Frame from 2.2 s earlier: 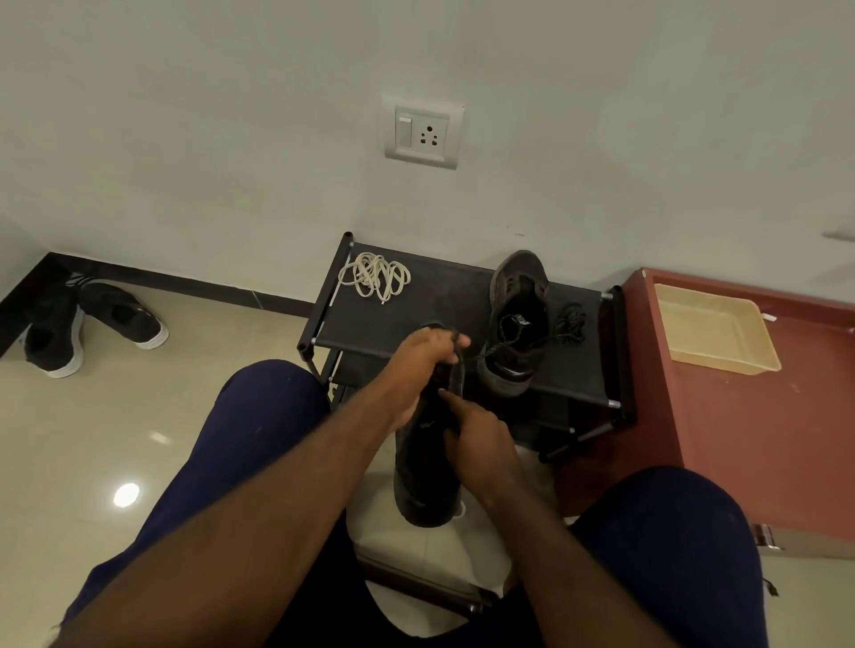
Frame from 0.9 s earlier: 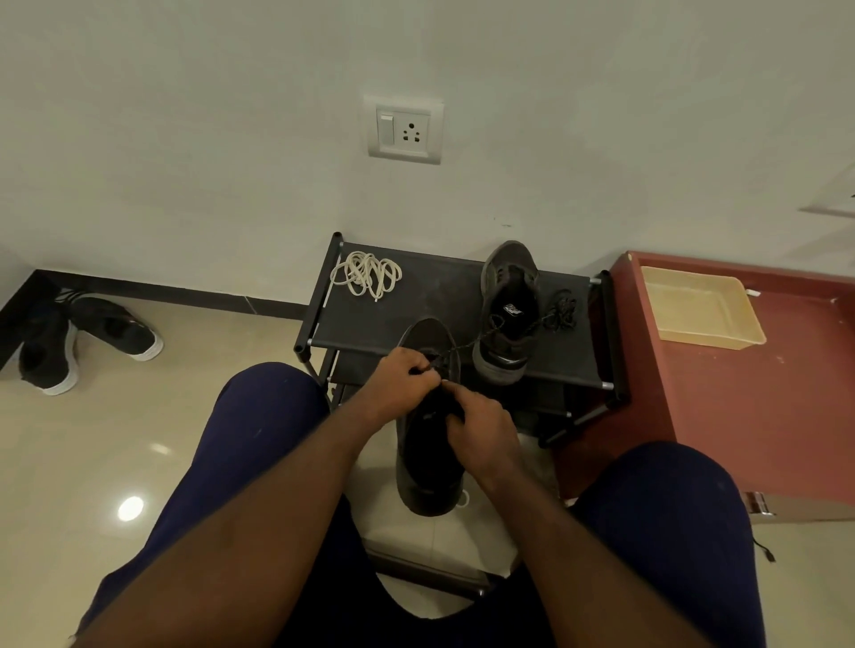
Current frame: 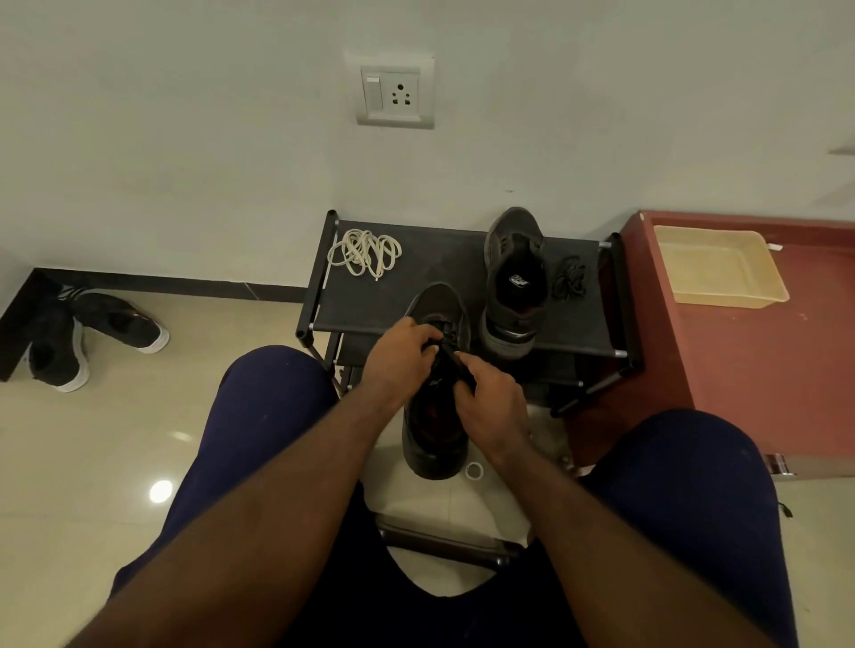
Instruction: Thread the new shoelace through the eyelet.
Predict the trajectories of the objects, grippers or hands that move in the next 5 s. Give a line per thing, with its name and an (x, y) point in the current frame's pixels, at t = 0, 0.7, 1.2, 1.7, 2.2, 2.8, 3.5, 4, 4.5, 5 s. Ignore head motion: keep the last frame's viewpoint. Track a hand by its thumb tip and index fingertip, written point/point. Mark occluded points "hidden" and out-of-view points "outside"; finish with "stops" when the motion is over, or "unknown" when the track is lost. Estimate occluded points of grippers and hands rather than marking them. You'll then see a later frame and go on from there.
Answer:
black shoelace: (445, 335) (444, 339) (435, 336) (443, 336) (442, 337) (425, 336) (436, 336) (444, 339) (430, 335) (443, 338)
left hand: (434, 341)/(438, 329) (432, 344)/(441, 320) (418, 328)/(419, 312) (434, 340)/(437, 314) (430, 323)/(423, 305) (397, 304)/(394, 300) (413, 325)/(419, 327) (435, 349)/(441, 339) (402, 314)/(407, 306) (431, 343)/(431, 342)

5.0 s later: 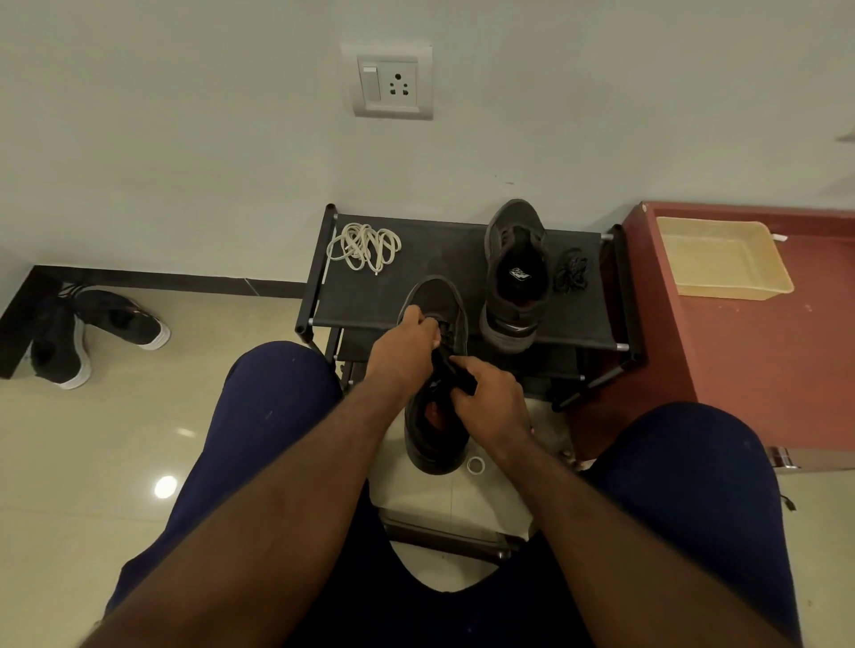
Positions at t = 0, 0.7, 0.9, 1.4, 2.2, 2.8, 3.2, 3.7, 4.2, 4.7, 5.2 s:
black shoelace: (444, 333) (440, 333) (434, 332) (436, 334) (422, 322) (433, 322) (426, 325) (422, 326) (418, 326) (419, 328) (425, 319)
left hand: (431, 337)/(431, 337) (427, 339)/(429, 333) (410, 325)/(420, 326) (424, 339)/(433, 315) (404, 317)/(400, 317) (411, 358)/(414, 357) (409, 358)/(412, 352) (411, 364)/(412, 354) (416, 356)/(416, 352) stops
right hand: (455, 387)/(451, 356) (449, 386)/(444, 364) (448, 386)/(445, 361) (448, 386)/(442, 363) (457, 365)/(452, 342) (461, 363)/(454, 348) (443, 329)/(435, 329) (440, 328)/(437, 322) (427, 324)/(423, 310) (436, 319)/(438, 314) (439, 310)/(434, 288)

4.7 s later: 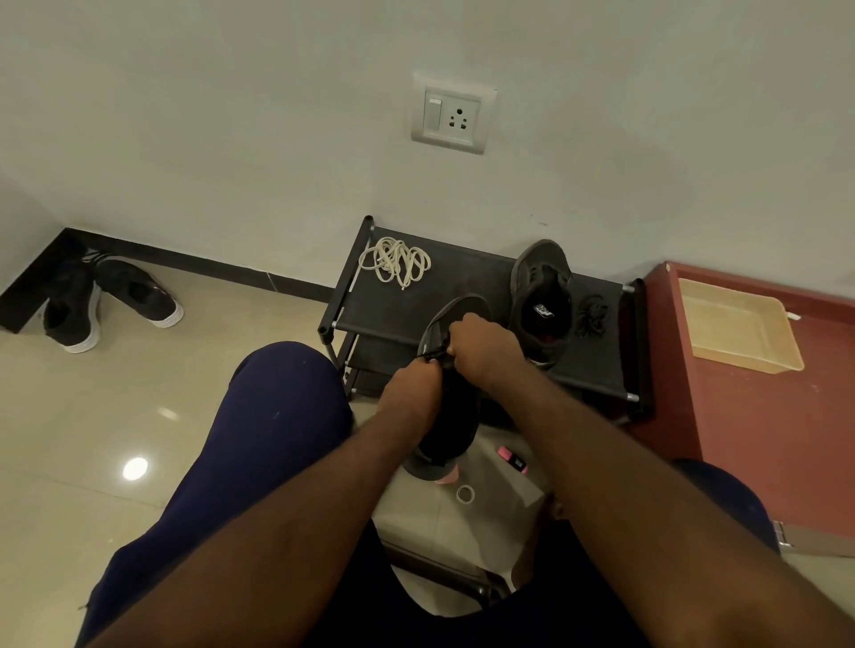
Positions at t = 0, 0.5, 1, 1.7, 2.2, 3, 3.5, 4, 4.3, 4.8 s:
black shoelace: (442, 347) (451, 340) (446, 345) (443, 347) (458, 335) (447, 347) (476, 333) (450, 345) (449, 345) (483, 342)
right hand: (460, 342)/(462, 337) (466, 333)/(463, 311) (461, 329)/(462, 329) (456, 345)/(448, 336) (488, 315)/(486, 314) (456, 347)/(463, 351) (508, 301)/(500, 304) (462, 346)/(462, 346) (465, 347)/(466, 344) (551, 279)/(560, 265)

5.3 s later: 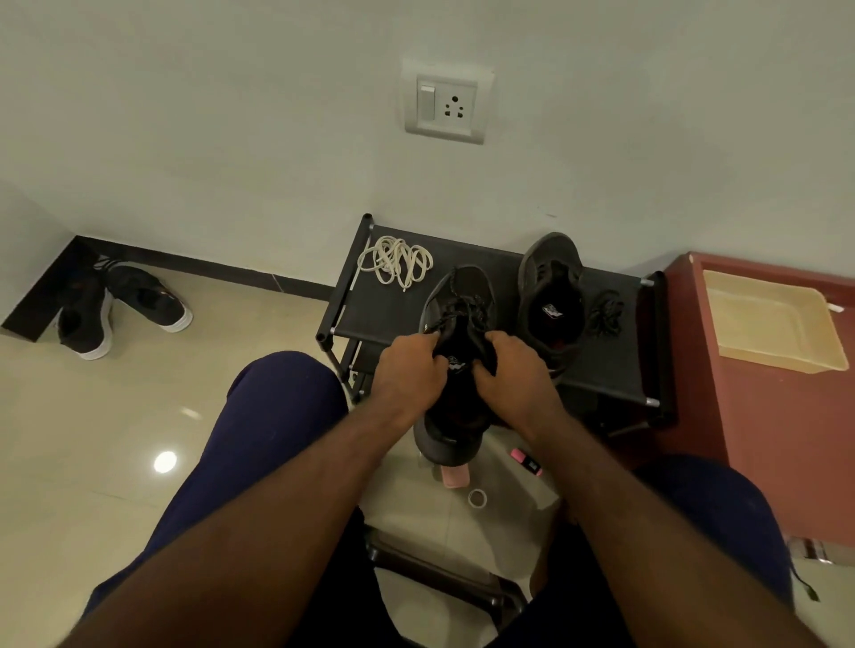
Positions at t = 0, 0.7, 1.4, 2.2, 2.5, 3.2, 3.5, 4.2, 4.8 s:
black sneaker: (457, 366) (454, 354) (453, 361) (454, 350) stops
black shoelace: (462, 307) (476, 307) (481, 236) (477, 304) (476, 303) (476, 300) (466, 295) (461, 291) (484, 299)
left hand: (436, 353)/(441, 355) (464, 314)/(471, 305) (492, 311)/(536, 259) (464, 292)/(465, 296) (465, 307)/(466, 299) (464, 302)/(465, 299) (449, 283)/(451, 287) (429, 274)/(432, 266) (474, 298)/(486, 289)
right hand: (474, 360)/(478, 341) (473, 340)/(474, 303) (470, 368)/(472, 351) (467, 351)/(478, 302) (471, 351)/(477, 306) (473, 340)/(475, 297) (472, 342)/(476, 298) (473, 343)/(481, 294) (470, 344)/(479, 290)

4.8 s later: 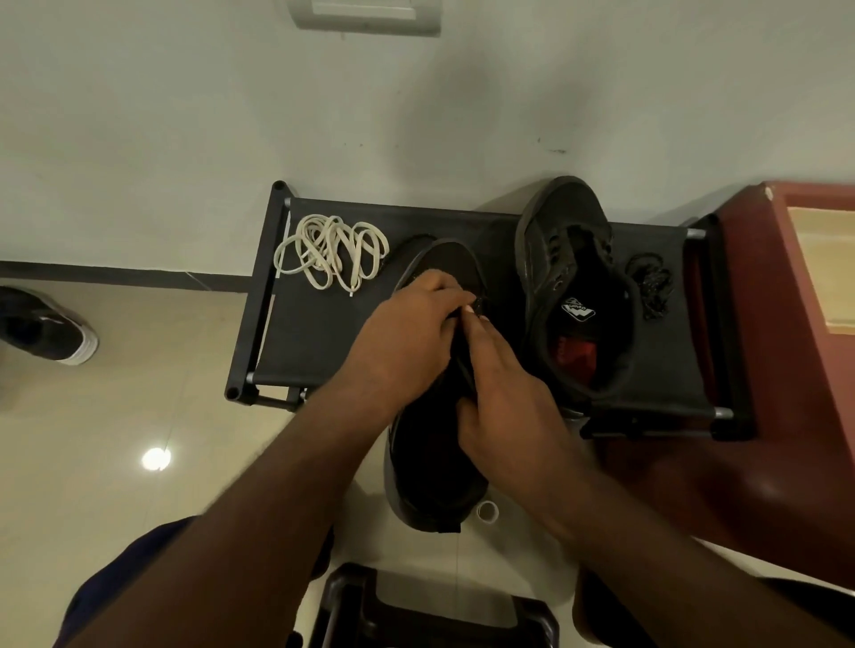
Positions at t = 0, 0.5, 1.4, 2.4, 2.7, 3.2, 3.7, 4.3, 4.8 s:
black shoelace: (473, 305) (452, 297) (474, 297) (456, 268) (456, 262) (474, 300) (482, 323) (464, 283) (465, 266)
left hand: (457, 307)/(474, 286) (433, 272)/(442, 272) (451, 291)/(467, 289) (456, 300)/(465, 281) (459, 302)/(475, 286) (455, 302)/(464, 290) (454, 308)/(450, 294) (455, 284)/(457, 288) (479, 306)/(472, 297)
right hand: (461, 386)/(465, 295) (462, 384)/(461, 301) (454, 387)/(468, 298) (453, 384)/(461, 298) (452, 385)/(466, 294) (452, 384)/(463, 291) (628, 248)/(673, 227) (448, 388)/(451, 324) (445, 396)/(442, 334)

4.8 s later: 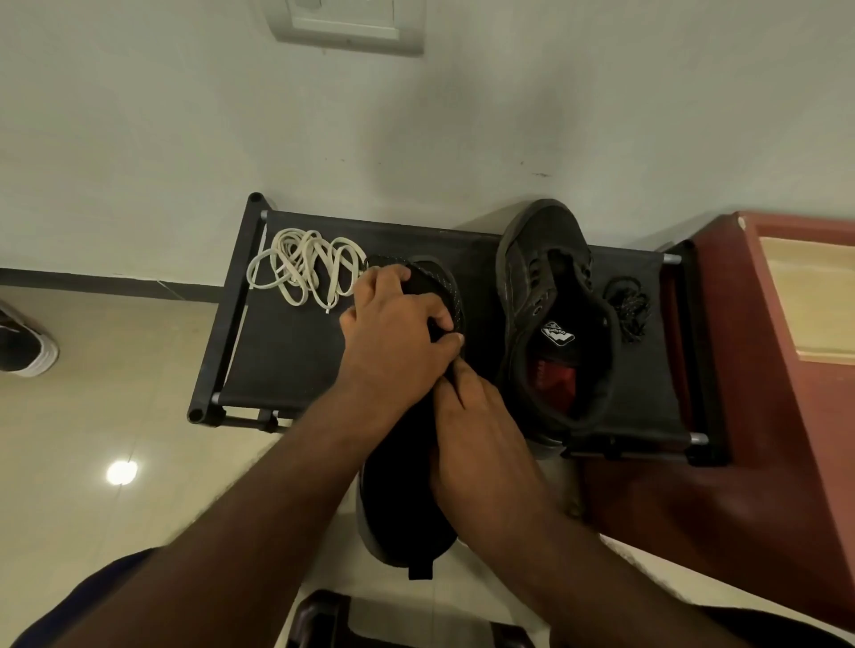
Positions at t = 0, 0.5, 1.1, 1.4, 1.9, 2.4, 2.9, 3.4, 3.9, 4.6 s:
black shoelace: (445, 287) (446, 294) (435, 306) (436, 282) (425, 290) (406, 309) (406, 281) (378, 331) (384, 335) (379, 341)
left hand: (458, 328)/(451, 318) (461, 336)/(437, 323) (434, 264)/(421, 301) (450, 326)/(439, 311) (443, 298)/(426, 306) (353, 229)/(349, 238) (425, 314)/(418, 308) (388, 346)/(352, 327) (402, 422)/(388, 374) (394, 431)/(364, 385)
right hand: (421, 422)/(419, 357) (424, 423)/(418, 365) (432, 438)/(426, 352) (422, 458)/(425, 383) (427, 428)/(424, 342) (425, 428)/(421, 345) (427, 429)/(419, 345) (436, 455)/(435, 351) (419, 387)/(424, 359) (428, 323)/(431, 330)

